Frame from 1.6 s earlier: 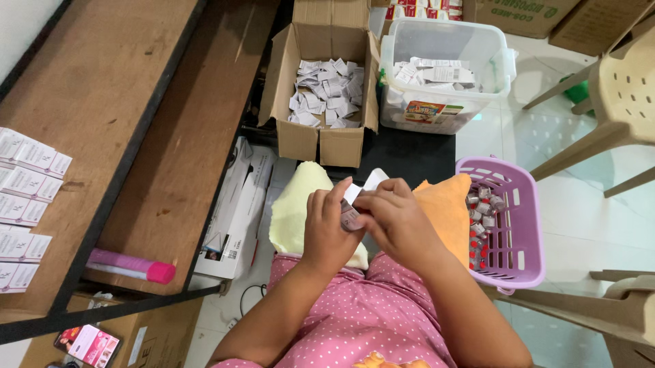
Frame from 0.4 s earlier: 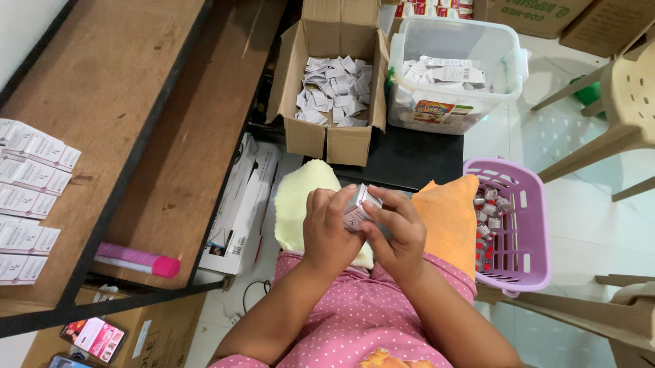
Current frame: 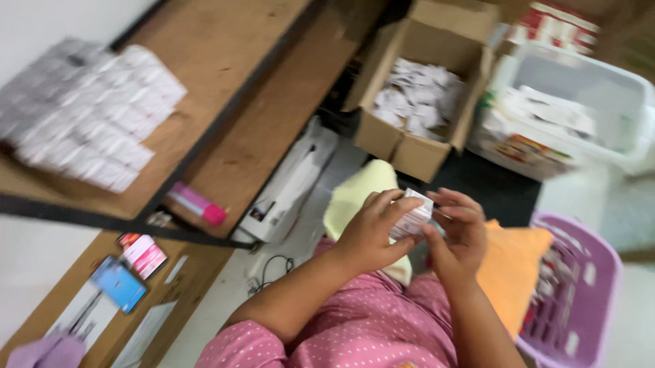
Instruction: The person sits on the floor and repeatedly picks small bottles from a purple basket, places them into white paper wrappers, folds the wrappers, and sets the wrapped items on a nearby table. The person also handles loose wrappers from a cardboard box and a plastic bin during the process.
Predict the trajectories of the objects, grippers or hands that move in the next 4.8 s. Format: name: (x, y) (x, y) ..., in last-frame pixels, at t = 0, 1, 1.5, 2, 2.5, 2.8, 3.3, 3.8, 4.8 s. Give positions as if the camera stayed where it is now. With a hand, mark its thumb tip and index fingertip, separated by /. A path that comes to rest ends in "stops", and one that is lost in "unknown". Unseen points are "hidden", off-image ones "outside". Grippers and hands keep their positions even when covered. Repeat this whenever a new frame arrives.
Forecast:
white medicine carton: (411, 215) (121, 152) hidden hidden hidden (147, 157) stops
small red-capped glass bottle: hidden hidden hidden hidden (505, 308) (539, 223) (450, 189) (457, 180) (457, 180)
left hand: (411, 238)/(412, 198) (156, 160)/(125, 145) (371, 207)/(363, 197) (399, 219)/(398, 213) (400, 222)/(400, 219) (392, 221)/(393, 216) (388, 157)/(391, 146) (386, 160)/(387, 152) (421, 147)/(419, 145)
right hand: (424, 224)/(439, 213) (409, 248)/(410, 236) (548, 274)/(548, 276) (473, 307)/(485, 296) (509, 301)/(511, 305) (543, 227)/(544, 230) (442, 187)/(445, 187) (456, 175)/(461, 172) (456, 176)/(457, 174)

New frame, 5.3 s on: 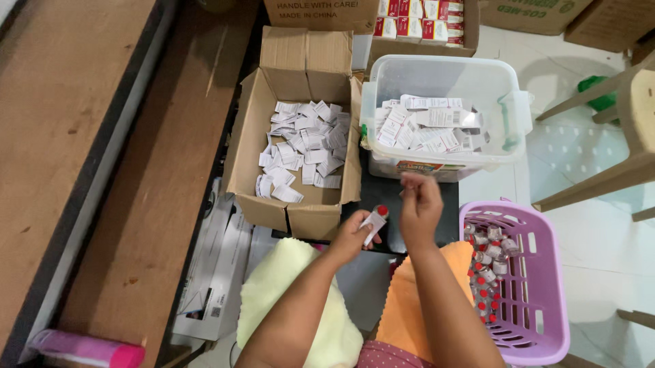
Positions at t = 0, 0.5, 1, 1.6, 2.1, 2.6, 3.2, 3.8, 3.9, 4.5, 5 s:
small red-capped glass bottle: (381, 213) (381, 213) (381, 213) (381, 213) (378, 213) (394, 208) (381, 214) stops
folded white paper leaflet: (372, 226) (372, 214) (366, 214) (366, 203) (368, 207) (372, 205) stops
white Rx carton with open flaps: hidden (402, 116) (449, 141) (396, 206) (398, 201) (398, 201) (406, 214) (417, 208) (423, 215) hidden hidden
left hand: (371, 224)/(375, 221) (375, 219)/(380, 216) (368, 210)/(375, 208) (367, 211)/(366, 195) (368, 213)/(368, 197) (371, 218)/(372, 202) (377, 233)/(365, 195) (384, 238)/(376, 198) (386, 238)/(378, 197) (368, 293)/(352, 225) (358, 336)/(351, 254)
right hand: (408, 178)/(405, 174) (411, 153)/(399, 115) (472, 149)/(500, 129) (410, 204)/(432, 192) (378, 215)/(381, 200) (398, 203)/(401, 201) (403, 205)/(409, 195) (405, 224)/(440, 188) (414, 222)/(444, 186) (400, 340)/(439, 287) (369, 365)/(386, 334)

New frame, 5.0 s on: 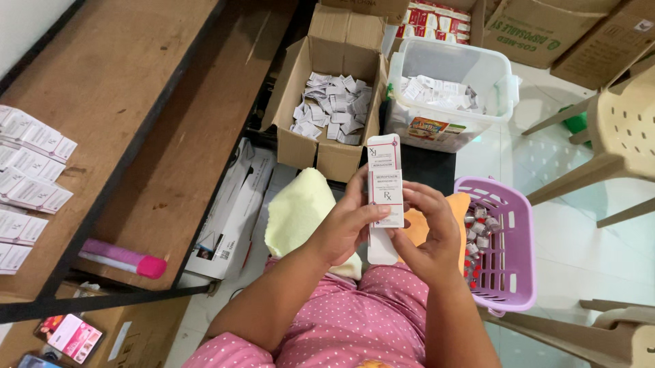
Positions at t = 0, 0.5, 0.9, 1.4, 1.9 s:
white Rx carton with open flaps: (385, 192) (432, 192) (442, 204) (412, 214) (413, 233)
left hand: (382, 207)/(377, 163) (380, 196)/(364, 153) (380, 201)/(364, 157) (371, 201)/(355, 156) (376, 216)/(359, 160)
right hand: (388, 228)/(406, 191) (381, 239)/(413, 205) (382, 231)/(409, 209) (385, 232)/(401, 222) (383, 235)/(399, 226)

